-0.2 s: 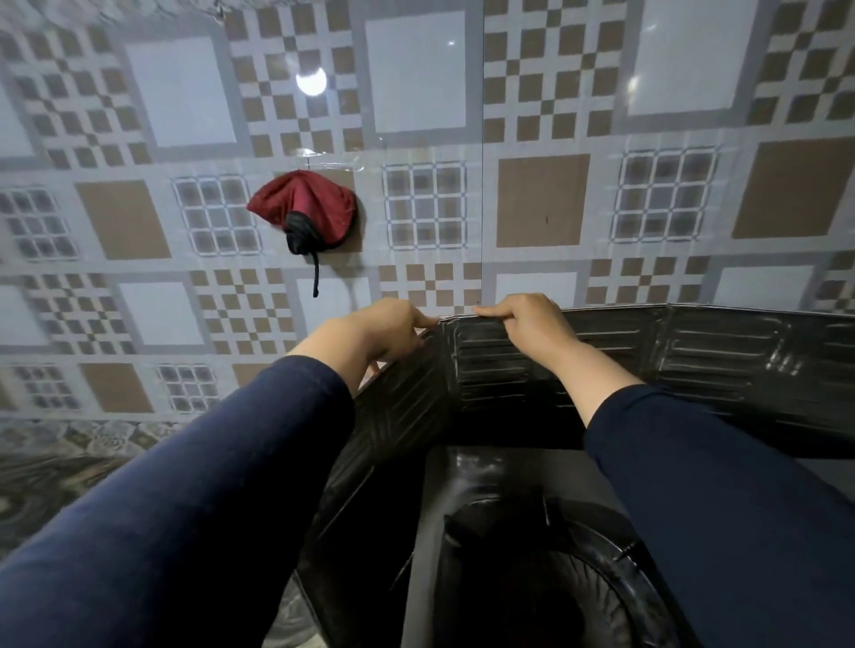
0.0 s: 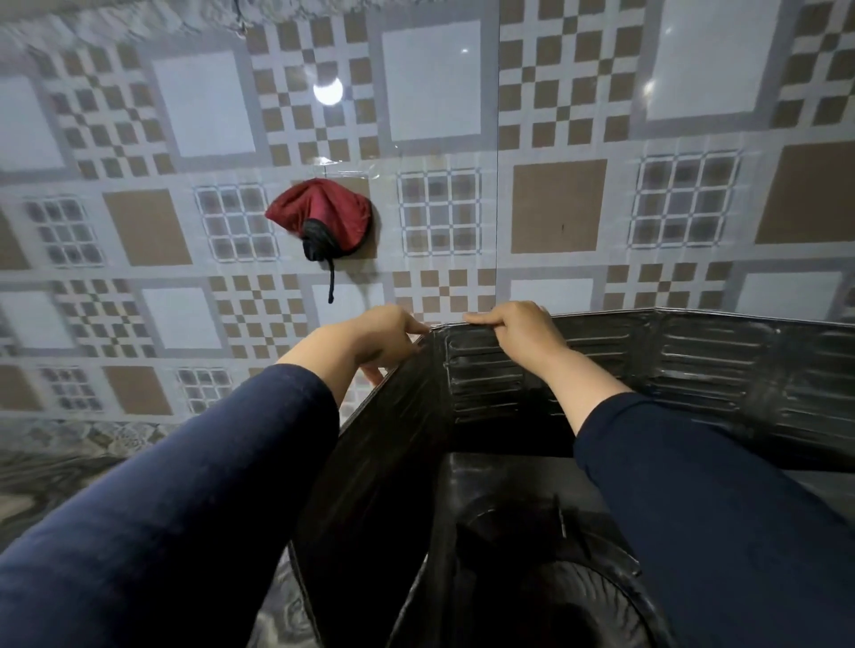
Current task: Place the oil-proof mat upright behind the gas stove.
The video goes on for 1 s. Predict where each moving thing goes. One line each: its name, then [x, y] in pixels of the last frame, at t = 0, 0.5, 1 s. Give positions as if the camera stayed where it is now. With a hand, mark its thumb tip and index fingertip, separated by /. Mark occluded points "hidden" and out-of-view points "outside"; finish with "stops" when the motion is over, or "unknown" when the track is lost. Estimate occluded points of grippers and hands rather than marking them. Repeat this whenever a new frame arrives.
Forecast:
left hand: [429, 350]/[435, 328] [434, 357]/[437, 338] [433, 354]/[432, 347]
right hand: [507, 321]/[466, 316] [497, 331]/[466, 325] [497, 334]/[471, 329]

